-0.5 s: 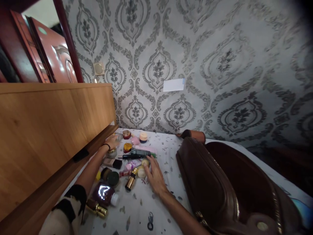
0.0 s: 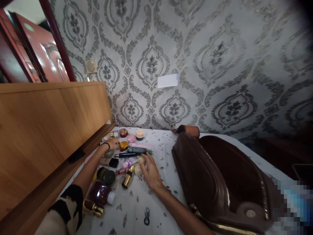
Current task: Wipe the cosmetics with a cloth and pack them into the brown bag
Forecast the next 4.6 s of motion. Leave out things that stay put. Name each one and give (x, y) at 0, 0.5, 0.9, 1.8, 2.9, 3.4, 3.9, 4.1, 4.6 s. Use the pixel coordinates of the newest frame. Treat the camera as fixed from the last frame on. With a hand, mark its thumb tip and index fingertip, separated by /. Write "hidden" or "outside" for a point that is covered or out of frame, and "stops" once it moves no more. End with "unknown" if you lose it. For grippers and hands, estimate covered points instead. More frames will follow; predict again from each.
powder jar with navy lid: (140, 134) (143, 134) (163, 141) (156, 139) (140, 138) stops
wide glass jar with gold lid: (109, 153) (109, 153) (109, 153) (109, 153) (109, 153) (109, 153) (109, 153) (110, 147) (115, 148)
left hand: (120, 142)/(119, 140) (144, 142)/(144, 138) (150, 150)/(148, 148) (159, 142)/(156, 138) (134, 145)/(133, 138) (123, 164)/(123, 154) (126, 158)/(128, 152) (115, 152)/(117, 143) (107, 148)/(110, 143)

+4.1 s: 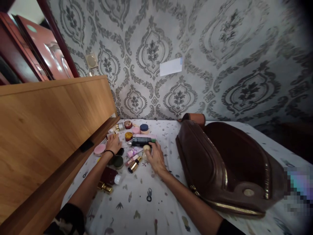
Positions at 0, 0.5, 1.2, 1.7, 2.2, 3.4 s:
pink lip gloss with silver cap: (131, 161) (131, 161) (131, 161) (131, 161) (140, 168) (139, 167)
left hand: (121, 142)/(122, 134) (113, 138)/(116, 134) (125, 156)/(127, 154) (128, 148)/(130, 149) (140, 170)/(145, 162) (132, 190)/(138, 181)
right hand: (147, 150)/(148, 143) (147, 149)/(148, 142) (142, 156)/(140, 150) (145, 156)/(141, 153) (147, 150)/(145, 146) (144, 151)/(143, 146)

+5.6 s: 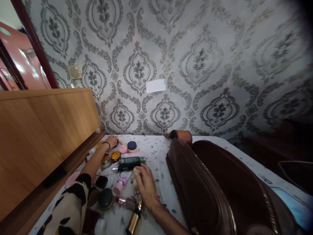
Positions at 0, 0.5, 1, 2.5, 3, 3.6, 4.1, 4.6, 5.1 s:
red jar with rose-gold lid: (116, 142) (114, 146) (126, 183) (149, 231) outside outside (162, 229) outside outside
white cloth: hidden hidden hidden (103, 163) (167, 208) outside outside outside (151, 229)
left hand: (118, 142)/(118, 138) (117, 145)/(116, 139) (129, 171)/(130, 165) (100, 158)/(104, 159) (161, 222)/(160, 216) (145, 207)/(148, 206) outside/(158, 201) (155, 224)/(154, 217) (143, 206)/(147, 208)
right hand: (137, 173)/(134, 169) (144, 167)/(138, 165) (129, 183)/(130, 167) (154, 218)/(147, 215) (163, 216)/(153, 219) (157, 227)/(150, 224) (161, 207)/(151, 209) (160, 213)/(151, 220) (163, 210)/(152, 219)

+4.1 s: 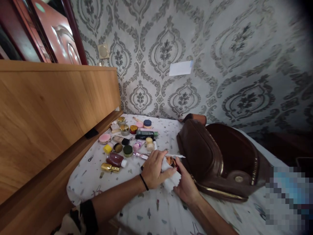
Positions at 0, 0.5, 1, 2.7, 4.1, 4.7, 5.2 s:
red jar with rose-gold lid: (171, 164) (169, 166) (171, 173) (168, 167) (166, 174) (170, 164) (172, 170)
white cloth: (171, 178) (166, 177) (163, 165) (168, 178) (156, 172) (169, 177) (161, 170)
left hand: (176, 170)/(170, 153) (167, 161)/(166, 161) (160, 152)/(161, 156) (169, 169)/(164, 162) (160, 152)/(155, 161) (172, 169)/(169, 156) (162, 155)/(161, 159)
right hand: (171, 157)/(163, 158) (170, 158)/(163, 163) (173, 157)/(163, 162) (174, 161)/(165, 164) (169, 166)/(162, 163) (178, 159)/(169, 162) (174, 161)/(167, 162)

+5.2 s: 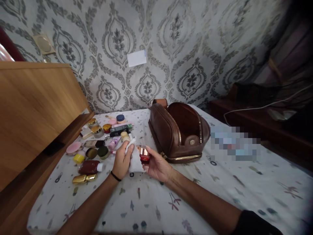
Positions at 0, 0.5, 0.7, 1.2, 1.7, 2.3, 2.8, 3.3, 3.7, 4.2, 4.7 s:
white cloth: (134, 159) (129, 149) (136, 151) (137, 150) (129, 154) (136, 151) (134, 153) (132, 152) (136, 158) (130, 154) (135, 153)
left hand: (132, 144)/(133, 148) (132, 144)/(131, 144) (132, 146)/(139, 144) (137, 148)/(140, 145) (128, 141)/(128, 140) (135, 147)/(136, 141) (137, 153)/(135, 153) (131, 144)/(133, 149) (140, 151)/(139, 152) (133, 145)/(133, 151) (141, 149)/(140, 147)
right hand: (144, 145)/(139, 149) (145, 145)/(140, 146) (147, 142)/(145, 145) (144, 145)/(143, 147) (144, 146)/(140, 140) (146, 142)/(142, 144) (142, 148)/(139, 152) (143, 145)/(138, 146) (145, 141)/(138, 147) (144, 143)/(140, 148) (146, 140)/(140, 143)

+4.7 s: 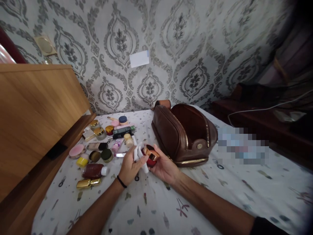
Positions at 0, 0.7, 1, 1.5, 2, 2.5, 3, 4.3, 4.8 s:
red jar with rose-gold lid: (151, 155) (148, 155) (148, 159) (151, 164) (151, 168) (143, 156) (142, 164) (145, 155) (150, 156)
white cloth: (140, 158) (137, 155) (136, 156) (139, 160) (142, 163) (136, 157) (131, 153) (136, 153) (145, 155)
left hand: (147, 154)/(145, 151) (140, 148)/(144, 147) (139, 150)/(141, 151) (148, 167)/(148, 153) (155, 179)/(148, 161) (148, 160)/(139, 151) (136, 146)/(137, 147) (147, 163)/(147, 149) (150, 163)/(148, 143)
right hand: (151, 144)/(145, 147) (150, 148)/(145, 148) (151, 148)/(146, 151) (149, 154)/(143, 149) (150, 146)/(141, 155) (147, 149)/(141, 154) (144, 152)/(138, 154) (152, 145)/(141, 151) (150, 145)/(143, 152)

